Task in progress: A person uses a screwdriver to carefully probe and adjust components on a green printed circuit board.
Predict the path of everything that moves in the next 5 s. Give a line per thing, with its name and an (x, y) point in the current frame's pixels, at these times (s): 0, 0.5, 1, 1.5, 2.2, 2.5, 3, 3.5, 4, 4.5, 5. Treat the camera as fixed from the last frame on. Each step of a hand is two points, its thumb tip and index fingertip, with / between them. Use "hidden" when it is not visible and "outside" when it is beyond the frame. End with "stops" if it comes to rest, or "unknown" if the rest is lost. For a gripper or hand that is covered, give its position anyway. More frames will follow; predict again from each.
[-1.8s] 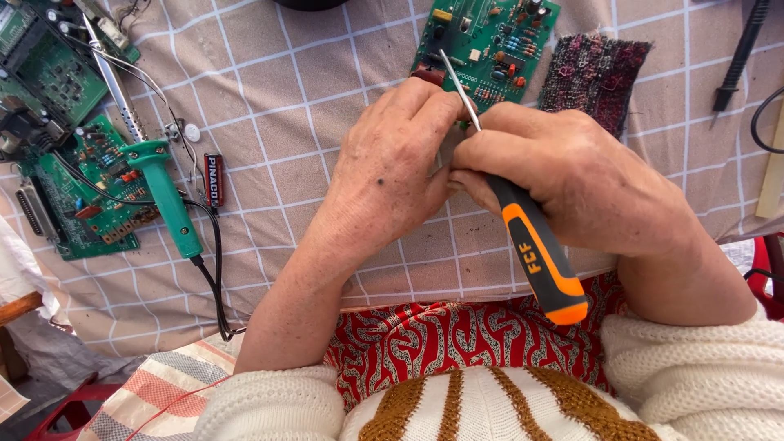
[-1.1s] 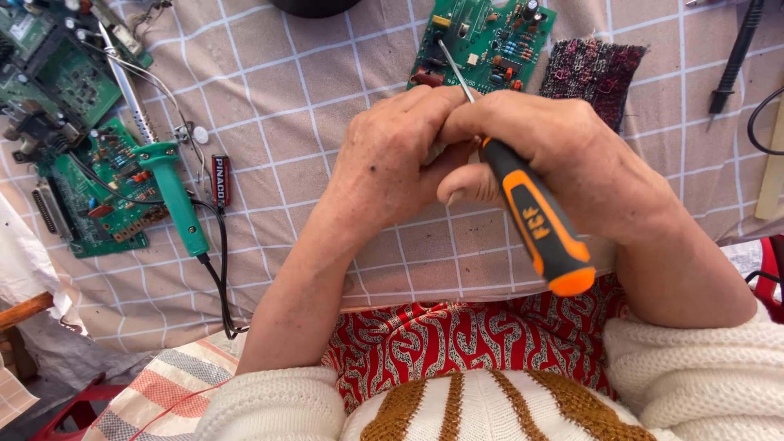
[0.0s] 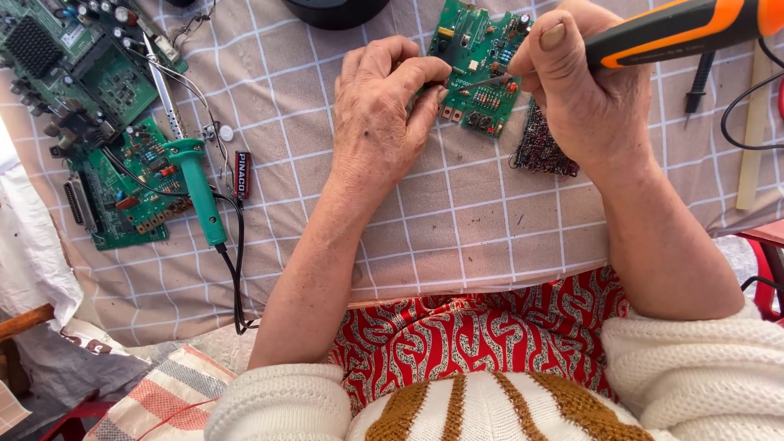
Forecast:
black and orange screwdriver: (625, 45) (642, 40) (630, 38) (628, 42) (644, 29) (620, 45) (629, 34) (633, 34) (599, 62) (583, 76) (607, 68)
left hand: (440, 91)/(446, 73) (439, 92)/(442, 72) (440, 91)/(444, 75) (441, 93)/(442, 75) (442, 94)/(444, 75) (442, 98)/(442, 75) (444, 97)/(443, 77) (442, 99)/(443, 78) (443, 98)/(442, 80) (448, 107)/(443, 80) (448, 108)/(446, 81)
right hand: (554, 25)/(518, 69) (588, 17)/(541, 72) (565, 18)/(537, 62) (554, 25)/(533, 57) (575, 4)/(545, 64) (544, 33)/(533, 71) (556, 14)/(543, 70) (568, 13)/(540, 68) (517, 45)/(525, 73) (496, 65)/(503, 85) (529, 46)/(541, 80)

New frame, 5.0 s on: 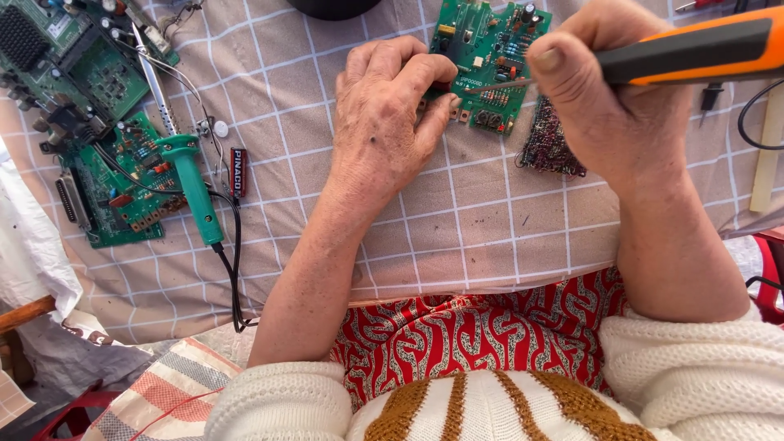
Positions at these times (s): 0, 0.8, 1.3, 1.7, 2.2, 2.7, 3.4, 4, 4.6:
black and orange screwdriver: (625, 65) (617, 62) (595, 89) (595, 93) (578, 109) (550, 157) (563, 140) (585, 96) (579, 98)
small green circuit board: (486, 65) (485, 65) (486, 65) (486, 64) (486, 61) (488, 60) (492, 48) (485, 57) (476, 57)
left hand: (452, 105)/(450, 76) (464, 107)/(464, 77) (466, 111)/(463, 77) (469, 122)/(465, 82) (473, 132)/(465, 78) (472, 137)/(467, 78) (471, 102)/(471, 86) (464, 104)/(458, 77) (458, 105)/(448, 78)
right hand: (541, 41)/(552, 77) (532, 37)/(553, 80) (507, 69)/(528, 91) (509, 68)/(532, 90) (487, 96)/(516, 104) (464, 146)/(495, 120) (471, 137)/(494, 119) (488, 72)/(529, 90) (484, 75)/(517, 89)

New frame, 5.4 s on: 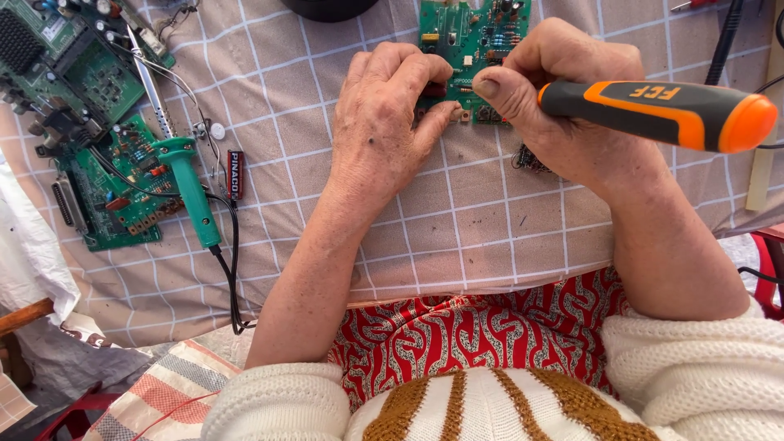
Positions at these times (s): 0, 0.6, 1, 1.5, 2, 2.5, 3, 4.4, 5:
black and orange screwdriver: (576, 99) (578, 96) (575, 101) (567, 110) (547, 141) (557, 128) (554, 133) (543, 160) (534, 170)
left hand: (452, 107)/(445, 76) (453, 108)/(445, 72) (454, 111)/(445, 71) (455, 112)/(446, 72) (464, 112)/(452, 72) (462, 115)/(450, 73) (465, 113)/(450, 72) (453, 109)/(452, 72) (464, 117)/(459, 78)
right hand: (482, 75)/(513, 85) (484, 72)/(513, 86) (479, 78)/(509, 93) (472, 92)/(503, 97) (461, 127)/(482, 116) (465, 107)/(493, 105) (463, 113)/(489, 112) (460, 130)/(472, 116) (451, 139)/(464, 124)

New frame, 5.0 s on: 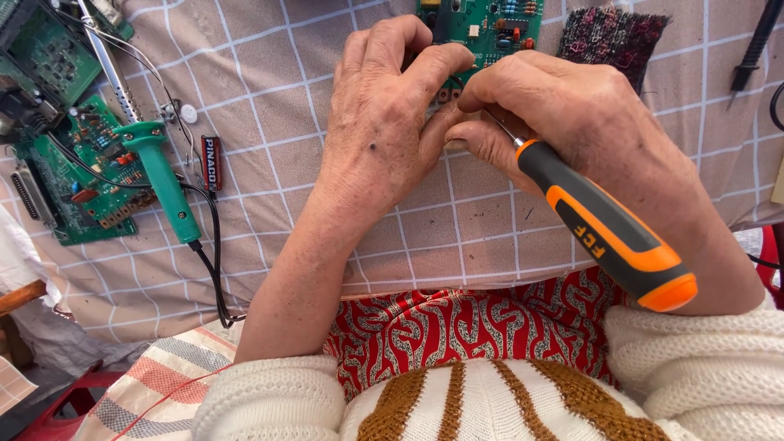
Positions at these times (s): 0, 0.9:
black and orange screwdriver: (548, 172) (530, 190)
right hand: (451, 133)/(467, 115) (454, 146)/(479, 126)

